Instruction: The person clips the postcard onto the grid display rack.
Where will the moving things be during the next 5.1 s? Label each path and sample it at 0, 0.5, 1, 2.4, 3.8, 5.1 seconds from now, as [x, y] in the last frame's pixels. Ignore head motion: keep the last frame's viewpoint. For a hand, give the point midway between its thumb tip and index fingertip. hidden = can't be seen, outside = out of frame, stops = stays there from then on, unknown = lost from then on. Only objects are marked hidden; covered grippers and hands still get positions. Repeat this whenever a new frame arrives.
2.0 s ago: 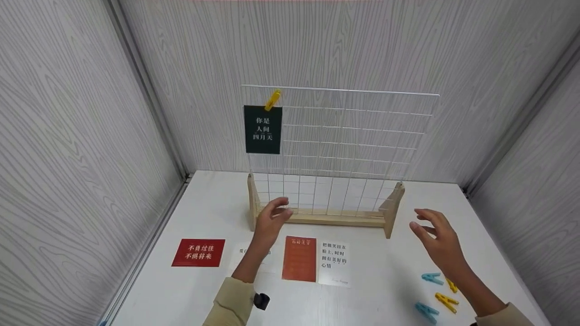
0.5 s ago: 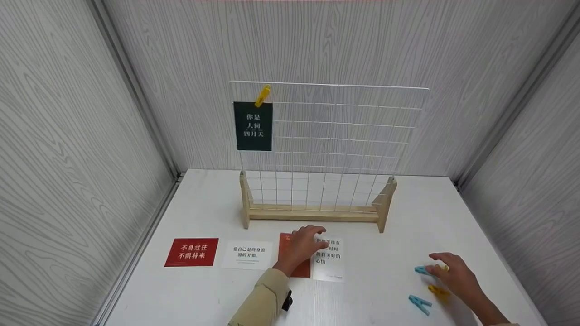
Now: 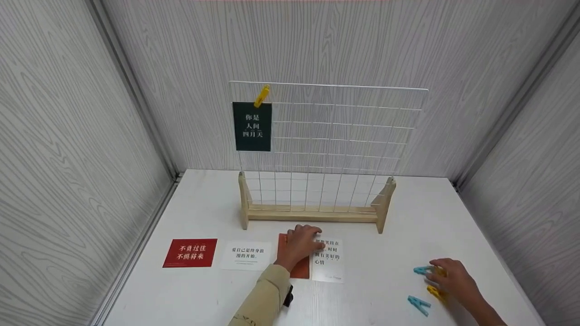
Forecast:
white postcard with four lines of text: [328, 260] [328, 260] [330, 259] [329, 260] [330, 250] [325, 243]
blue clothespin: [422, 271] [422, 271] [421, 270] [416, 264] [396, 248] [374, 220]
left hand: [320, 234] [318, 236] [318, 236] [324, 229] [318, 226] [311, 223]
right hand: [422, 265] [421, 268] [420, 268] [415, 257] [393, 239] [374, 212]

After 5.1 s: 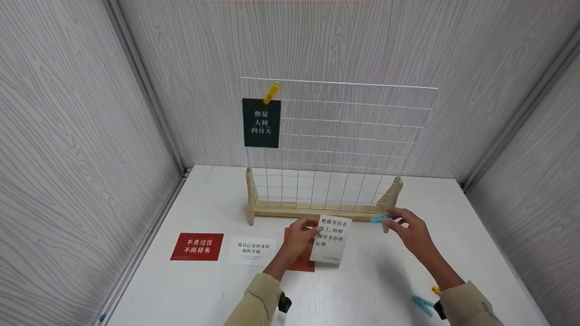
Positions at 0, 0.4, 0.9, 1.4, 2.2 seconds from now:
white postcard with four lines of text: [331, 240] [330, 230] [328, 217] [323, 189] [318, 148]
blue clothespin: [381, 218] [371, 206] [366, 191] [359, 175] [349, 148]
left hand: [317, 220] [313, 213] [311, 202] [304, 174] [297, 135]
right hand: [380, 211] [372, 197] [367, 186] [361, 169] [353, 142]

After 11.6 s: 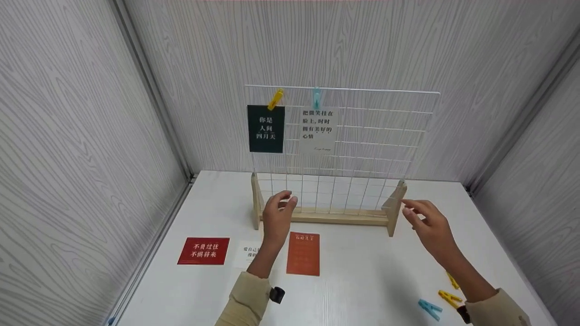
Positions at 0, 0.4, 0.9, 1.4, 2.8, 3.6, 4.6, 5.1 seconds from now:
left hand: [290, 189] [292, 212] [291, 228] [291, 237] stops
right hand: [399, 202] [404, 220] [404, 242] [402, 265] [417, 301] [419, 306] stops

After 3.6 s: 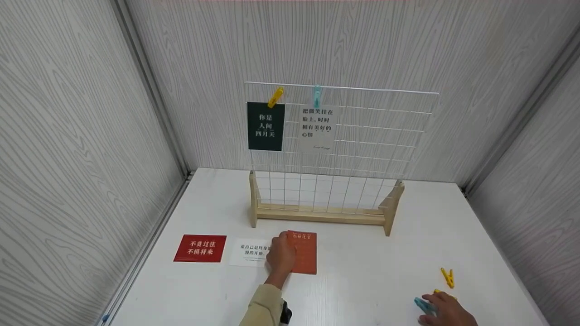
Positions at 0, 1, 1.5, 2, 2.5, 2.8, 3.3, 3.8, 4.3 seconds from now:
orange postcard: [302, 252] [303, 251] [303, 251] [304, 251] [304, 253] [306, 251] [308, 251] [320, 246] [331, 239]
blue clothespin: [423, 305] [424, 307] [423, 304] [423, 296] [419, 294] [416, 294] [416, 286] [420, 266] [417, 244]
left hand: [286, 233] [288, 235] [288, 234] [288, 234] [290, 234] [291, 234] [295, 234] [304, 230] [313, 222]
right hand: [414, 305] [419, 309] [418, 305] [419, 296] [414, 293] [411, 291] [414, 283] [418, 258] [418, 237]

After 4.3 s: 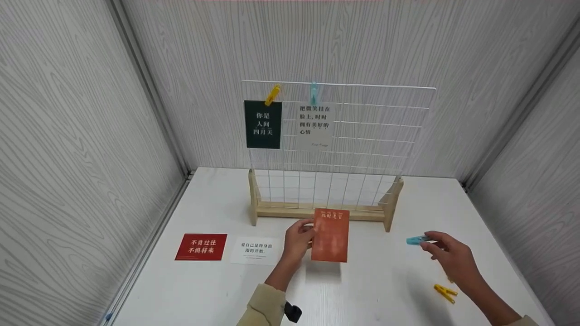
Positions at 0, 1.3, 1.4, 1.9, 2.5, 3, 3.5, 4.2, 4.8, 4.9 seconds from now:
orange postcard: [331, 235] [352, 198] [352, 195] [353, 179] [359, 161] [362, 148] [365, 141] [366, 133] stops
blue clothespin: [416, 240] [412, 203] [411, 200] [408, 184] [405, 163] [399, 146] [396, 127] [385, 108] [380, 101] [380, 101]
left hand: [313, 220] [333, 184] [333, 181] [334, 167] [339, 149] [342, 136] [345, 129] [345, 121] stops
right hand: [418, 233] [414, 194] [413, 192] [410, 175] [408, 153] [401, 136] [399, 116] [389, 95] [383, 88] [383, 89]

